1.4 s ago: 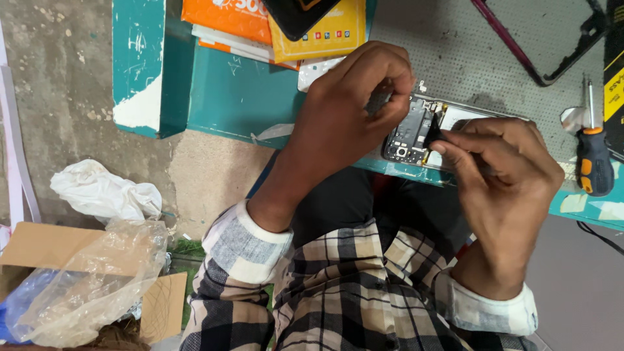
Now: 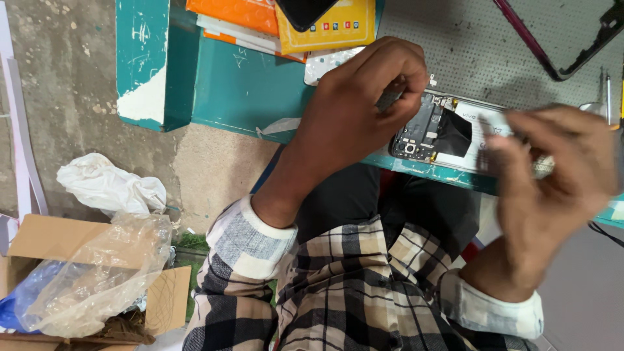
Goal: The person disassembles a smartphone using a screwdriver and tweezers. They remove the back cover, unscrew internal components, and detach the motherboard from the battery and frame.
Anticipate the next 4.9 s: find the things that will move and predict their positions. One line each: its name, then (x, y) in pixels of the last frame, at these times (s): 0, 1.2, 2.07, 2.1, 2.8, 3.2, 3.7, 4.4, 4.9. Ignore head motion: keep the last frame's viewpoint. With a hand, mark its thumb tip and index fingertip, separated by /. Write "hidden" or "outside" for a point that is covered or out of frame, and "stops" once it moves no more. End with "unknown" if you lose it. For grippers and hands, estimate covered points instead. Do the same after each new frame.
black and orange screwdriver: (606, 102) (605, 164) (566, 112) (562, 112) (525, 111) (479, 119) (478, 103) (479, 101) (467, 97)
left hand: (417, 90)/(408, 87) (458, 48)/(480, 25) (408, 165)/(419, 77) (407, 169)/(419, 77) (398, 164)/(417, 77) (396, 164)/(412, 85) (396, 164)/(413, 82) (397, 165)/(410, 85) (399, 165)/(413, 80)
right hand: (500, 148)/(517, 132) (622, 195)/(605, 193) (505, 123)/outside (499, 120)/outside (472, 110)/(607, 120) (459, 115)/(522, 105) (461, 116)/(502, 82) (443, 114)/(511, 83) (437, 111)/(497, 73)

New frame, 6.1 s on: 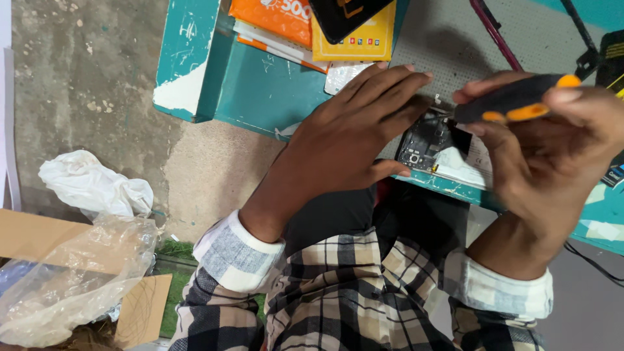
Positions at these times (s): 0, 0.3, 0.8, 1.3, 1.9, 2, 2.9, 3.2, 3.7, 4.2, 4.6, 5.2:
black and orange screwdriver: (507, 102) (498, 104) (515, 115) (508, 119) (517, 108) (519, 107) (533, 114) (532, 116) (613, 121) outside (622, 152) outside
left hand: (403, 176)/(425, 101) (406, 176)/(422, 101) (411, 180)/(428, 101) (412, 181)/(426, 103) (412, 175)/(435, 101) (413, 175)/(434, 102) (415, 171)/(433, 108) (412, 169)/(433, 109) (404, 171)/(429, 108) (408, 171)/(434, 104) (405, 168)/(432, 105) (400, 169)/(428, 108)
right hand: (467, 125)/(536, 92) (449, 128)/(554, 86) (460, 143)/(535, 105) (442, 139)/(540, 96) (434, 137)/(546, 94) (431, 136)/(548, 92) (434, 142)/(562, 98) (446, 133)/(577, 93) (530, 141)/outside (567, 183)/outside (555, 184)/outside (563, 136)/outside

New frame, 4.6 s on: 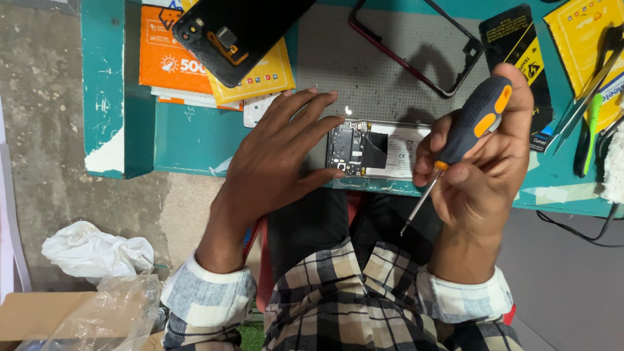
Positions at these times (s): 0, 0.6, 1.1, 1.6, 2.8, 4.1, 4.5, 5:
black and orange screwdriver: (469, 127) (498, 85) (487, 78) stops
right hand: (455, 164)/(506, 78) (482, 116)/(542, 59) (598, 156)/(552, 176) (472, 151)/(479, 141) (372, 72)/(379, 61) (481, 137)/(481, 141) (414, 187)/(440, 128) (372, 185)/(386, 130)

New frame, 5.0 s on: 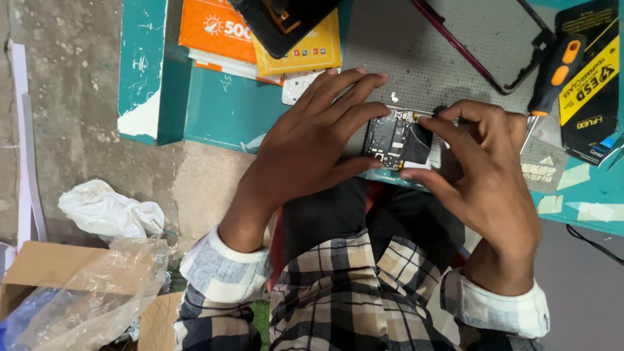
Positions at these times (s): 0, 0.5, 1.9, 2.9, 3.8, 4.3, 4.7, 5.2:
black motherboard cover plate: (389, 138) (390, 138) (391, 138) (390, 139) (450, 108) (443, 26) (417, 26) (412, 38)
left hand: (377, 167)/(386, 109) (376, 167)/(386, 100) (373, 173)/(388, 100) (379, 172)/(386, 102) (375, 187)/(385, 95) (382, 178)/(381, 93) (378, 174)/(376, 94) (376, 171)/(376, 91)
right hand: (403, 178)/(427, 122) (408, 142)/(420, 133) (420, 142)/(427, 132) (413, 145)/(426, 125) (476, 103)/(489, 91) (464, 37)/(475, 9) (451, 41)/(443, 32) (443, 46)/(437, 43)

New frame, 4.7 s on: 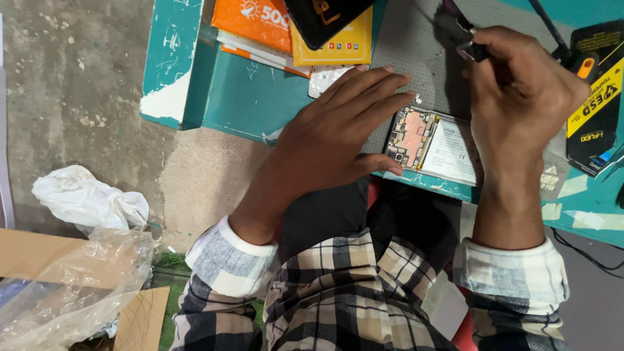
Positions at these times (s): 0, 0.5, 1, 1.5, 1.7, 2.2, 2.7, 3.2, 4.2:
black motherboard cover plate: (458, 29) (451, 41) (464, 26) (482, 19) (504, 14) (505, 19) (496, 21) (573, 3) (509, 29)
right hand: (485, 48)/(481, 38) (474, 52)/(470, 49) (486, 43)/(494, 41) (500, 41)/(518, 26) (515, 40)/(537, 26) (513, 31)/(525, 15) (504, 34)/(520, 7) (587, 34)/(591, 17) (491, 176)/(557, 114)

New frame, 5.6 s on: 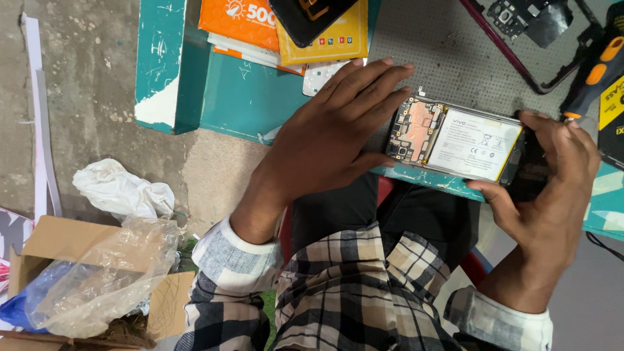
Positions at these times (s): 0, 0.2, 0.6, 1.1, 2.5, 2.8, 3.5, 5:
small silver metal bracket: (421, 92) (421, 92) (421, 92) (421, 92) (437, 57) (444, 51) (433, 52) (433, 52)
left hand: (390, 167)/(404, 91) (389, 165)/(403, 90) (388, 165)/(405, 90) (391, 151)/(407, 96) (432, 49)/(440, 49) (443, 47)/(459, 33) (411, 167)/(419, 110) (411, 124)/(423, 117)
right hand: (469, 180)/(556, 130) (468, 180)/(552, 127) (467, 179)/(552, 123) (469, 182)/(554, 124) (467, 182)/(566, 121) (502, 166)/(563, 128) (453, 103)/(437, 109) (496, 85)/(475, 91)

